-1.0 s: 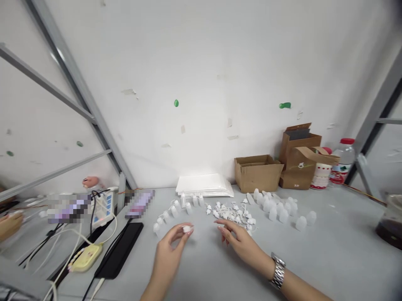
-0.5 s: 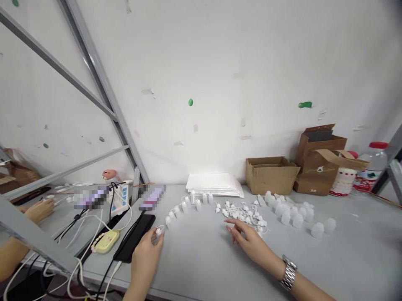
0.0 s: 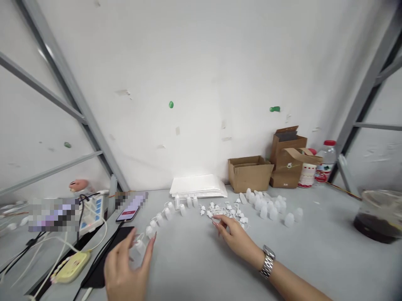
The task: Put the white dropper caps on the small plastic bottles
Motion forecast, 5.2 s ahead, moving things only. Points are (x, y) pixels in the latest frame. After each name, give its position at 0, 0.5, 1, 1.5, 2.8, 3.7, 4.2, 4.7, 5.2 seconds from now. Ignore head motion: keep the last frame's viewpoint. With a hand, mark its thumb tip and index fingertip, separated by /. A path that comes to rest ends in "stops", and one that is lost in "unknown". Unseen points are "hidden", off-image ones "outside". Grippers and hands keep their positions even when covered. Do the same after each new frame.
small translucent plastic bottle: hidden hidden hidden (257, 205) (220, 222) (223, 214) (221, 219) (220, 218) (220, 222)
white dropper cap: hidden hidden hidden (215, 216) (204, 205) (217, 211) stops
left hand: (151, 241)/(135, 227) (211, 204)/(212, 200) (214, 216)/(215, 211) (214, 215)/(217, 216) (204, 204)/(207, 197) (217, 209)/(221, 208) (215, 208)/(224, 207) (217, 209)/(222, 206) (216, 209)/(224, 211)
right hand: (216, 222)/(212, 219) (263, 194)/(263, 196) (261, 198)/(263, 203) (257, 198)/(258, 202) (219, 228)/(215, 221) (223, 218)/(222, 216) (223, 219)/(218, 228) (217, 221)/(219, 224) (222, 219)/(216, 229)

